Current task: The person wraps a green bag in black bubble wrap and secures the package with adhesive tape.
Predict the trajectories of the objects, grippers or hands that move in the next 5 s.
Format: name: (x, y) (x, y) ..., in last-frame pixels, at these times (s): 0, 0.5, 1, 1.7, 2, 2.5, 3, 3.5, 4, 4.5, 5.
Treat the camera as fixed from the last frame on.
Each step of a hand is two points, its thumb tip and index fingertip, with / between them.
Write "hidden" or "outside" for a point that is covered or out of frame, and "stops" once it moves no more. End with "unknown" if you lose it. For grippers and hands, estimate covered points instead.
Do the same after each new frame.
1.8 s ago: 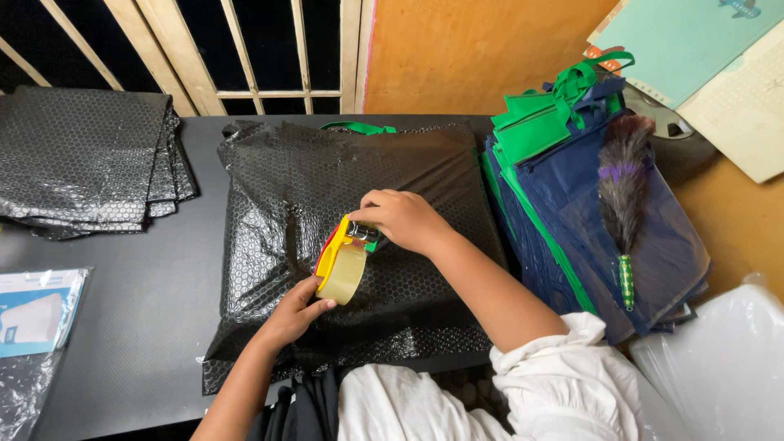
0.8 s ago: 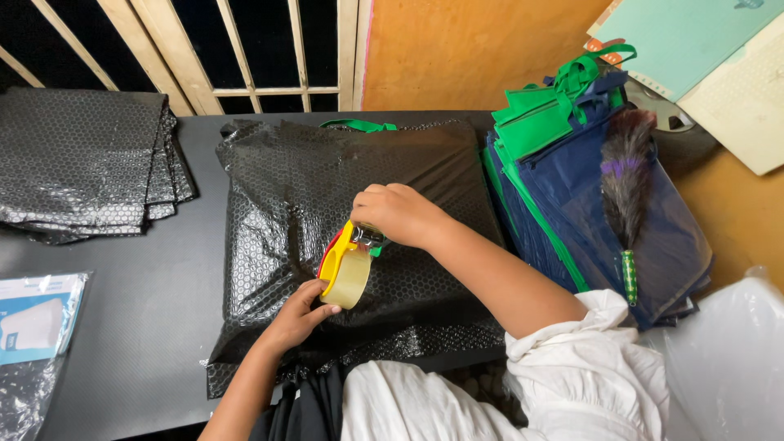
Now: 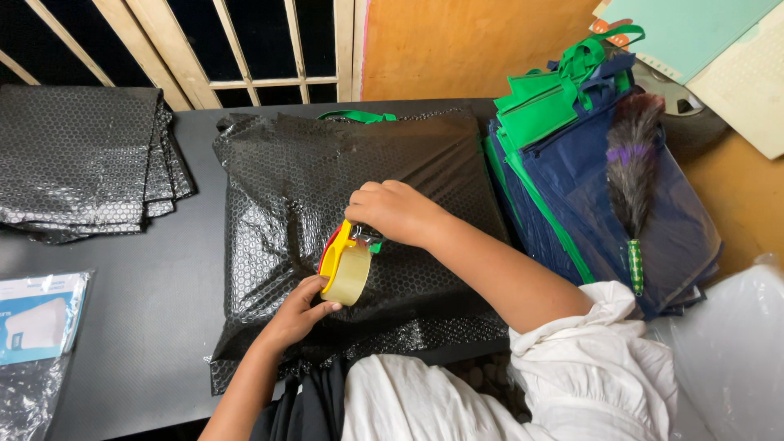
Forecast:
yellow and red tape dispenser with tape roll: (347, 262) (346, 264) (348, 261) (346, 262) (348, 262) (353, 264) (354, 263) (357, 253) (351, 270) (351, 269) (353, 280)
left hand: (339, 305)/(335, 294) (339, 306)/(335, 293) (341, 303)/(337, 291) (346, 305)/(337, 296) (346, 303)/(337, 295) (356, 302)/(341, 299) (359, 292)/(344, 297) (350, 280)/(349, 289) (348, 296)/(349, 289) (340, 283)/(345, 272) (356, 319)/(354, 295)
right hand: (358, 216)/(363, 220) (353, 223)/(361, 219) (362, 222)/(368, 221) (367, 252)/(361, 241) (363, 249)/(357, 249) (378, 250)/(375, 232) (374, 260)/(375, 263) (346, 296)/(355, 310) (363, 255)/(363, 257) (343, 291)/(344, 297) (366, 241)/(381, 235)

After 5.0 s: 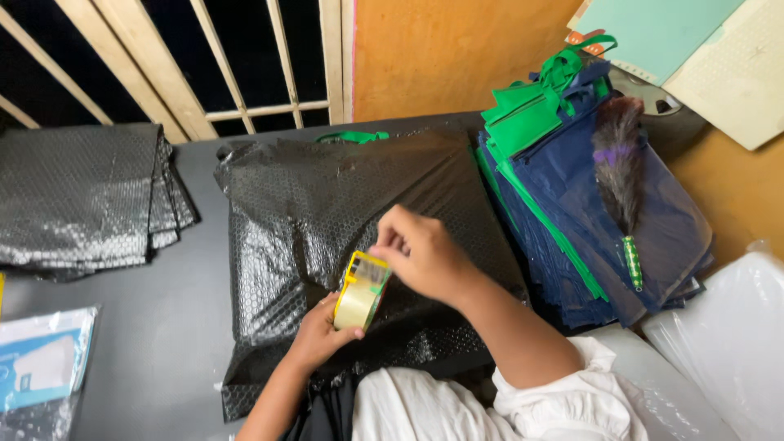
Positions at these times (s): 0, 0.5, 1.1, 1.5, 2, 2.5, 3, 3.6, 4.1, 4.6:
yellow and red tape dispenser with tape roll: (361, 292) (356, 295) (363, 306) (360, 309) (358, 314) (177, 341) (117, 379) (104, 383) stops
cut strip of clear tape: hidden hidden (387, 258) (430, 267) (374, 221) (325, 234) (320, 235) (309, 237) (290, 236) (294, 241)
left hand: (365, 332)/(361, 309) (361, 322)/(360, 311) (363, 338)/(367, 308) (360, 336)/(362, 314) (358, 344)/(363, 317) (204, 378)/(183, 367) (163, 388)/(110, 398) (305, 260)/(285, 248) (297, 259)/(277, 247) (299, 262)/(288, 241)
right hand: (372, 252)/(386, 245) (358, 279)/(378, 277) (390, 237)/(403, 213) (435, 252)/(453, 242) (380, 218)/(391, 212) (339, 227)/(351, 221) (335, 231)/(348, 225) (329, 230)/(343, 225) (306, 232)/(324, 224) (305, 234)/(322, 226)

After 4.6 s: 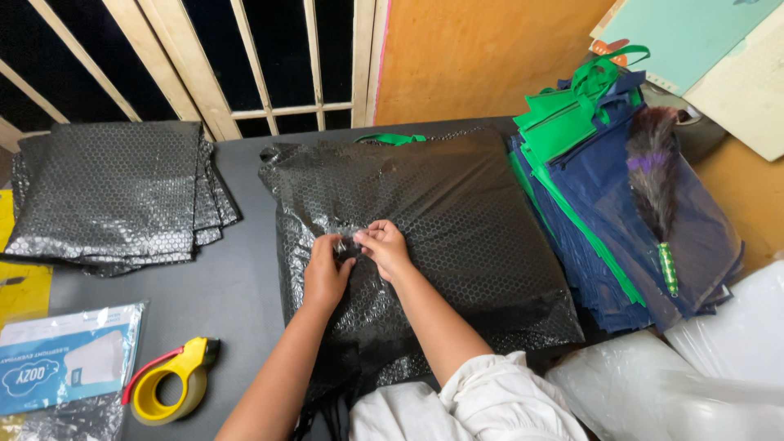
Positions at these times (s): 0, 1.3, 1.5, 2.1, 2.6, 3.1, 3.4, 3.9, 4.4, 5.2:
left hand: (352, 262)/(342, 241) (322, 242)/(322, 238) (327, 239)/(313, 235) (340, 245)/(331, 243) (328, 245)/(324, 243) (325, 245)/(320, 243) (322, 244)/(318, 238) (334, 240)/(331, 237) (325, 236)/(325, 235) (333, 241)/(328, 236)

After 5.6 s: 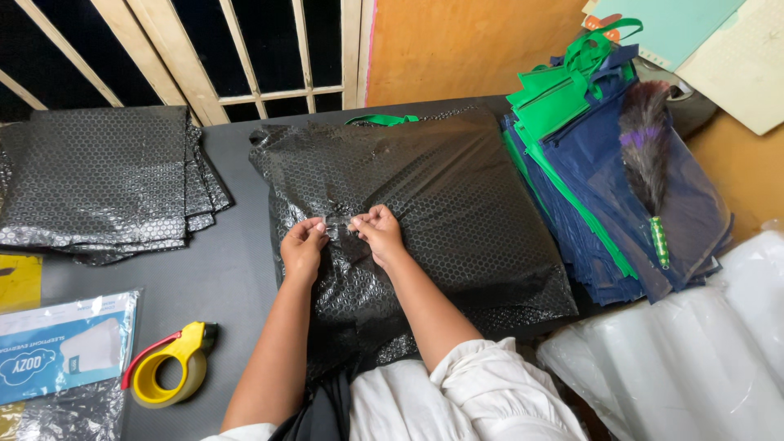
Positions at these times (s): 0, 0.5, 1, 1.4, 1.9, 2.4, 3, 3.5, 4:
left hand: (320, 223)/(319, 219) (314, 221)/(317, 218) (318, 222)/(318, 222) (310, 219)/(316, 221) (325, 224)/(313, 223) (314, 219)/(312, 219) (303, 220)/(308, 220) (294, 222)/(297, 223) (310, 214)/(301, 220)
right hand: (354, 219)/(369, 214) (354, 217)/(372, 215) (349, 220)/(371, 214) (350, 215)/(368, 214) (345, 217)/(356, 213) (342, 219)/(357, 220) (344, 230)/(346, 210) (345, 237)/(340, 213) (331, 252)/(345, 212)

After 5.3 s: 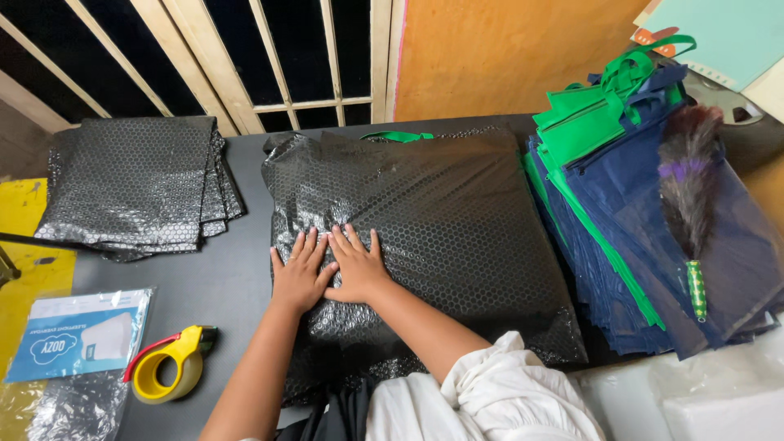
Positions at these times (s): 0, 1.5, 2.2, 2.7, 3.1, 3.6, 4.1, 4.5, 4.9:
yellow and red tape dispenser with tape roll: (170, 364) (170, 364) (170, 364) (170, 364) (170, 364) (170, 364) (170, 364) (176, 360) (182, 375)
bag wrapped in black bubble wrap: (414, 255) (410, 251) (411, 243) (409, 244) (405, 246) stops
left hand: (338, 263)/(327, 236) (300, 318)/(281, 302) (330, 352)/(307, 330) (359, 335)/(350, 333) (387, 359)/(382, 353) (394, 370)/(391, 321) (348, 368)/(340, 377) (202, 385)/(156, 367) (179, 413)/(172, 403)
right hand: (326, 291)/(332, 237) (540, 267)/(553, 252) (457, 338)/(458, 316) (403, 333)/(399, 329) (401, 337)/(397, 334) (440, 370)/(437, 339) (448, 352)/(443, 343) (413, 385)/(400, 365) (294, 420)/(280, 411)

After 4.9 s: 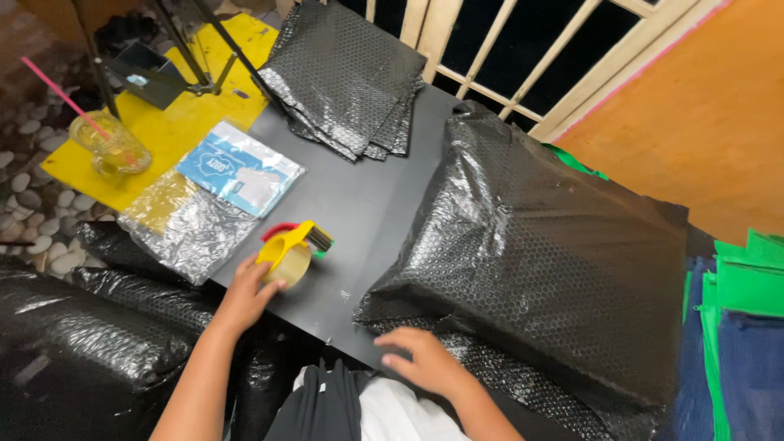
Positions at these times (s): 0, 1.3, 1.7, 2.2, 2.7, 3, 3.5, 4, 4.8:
yellow and red tape dispenser with tape roll: (290, 254) outside outside outside (323, 437) (313, 436) (311, 437) outside outside
left hand: (282, 284)/(277, 271) outside outside outside (328, 440)/(321, 432) outside outside/(305, 430) outside outside/(311, 437)
right hand: (385, 360)/(375, 344) (395, 384)/(366, 364) (396, 396)/(377, 397) (381, 378)/(378, 380) (372, 399)/(370, 398) (355, 394)/(345, 369) (363, 380)/(353, 354) (347, 356)/(343, 324) (327, 353)/(331, 325)

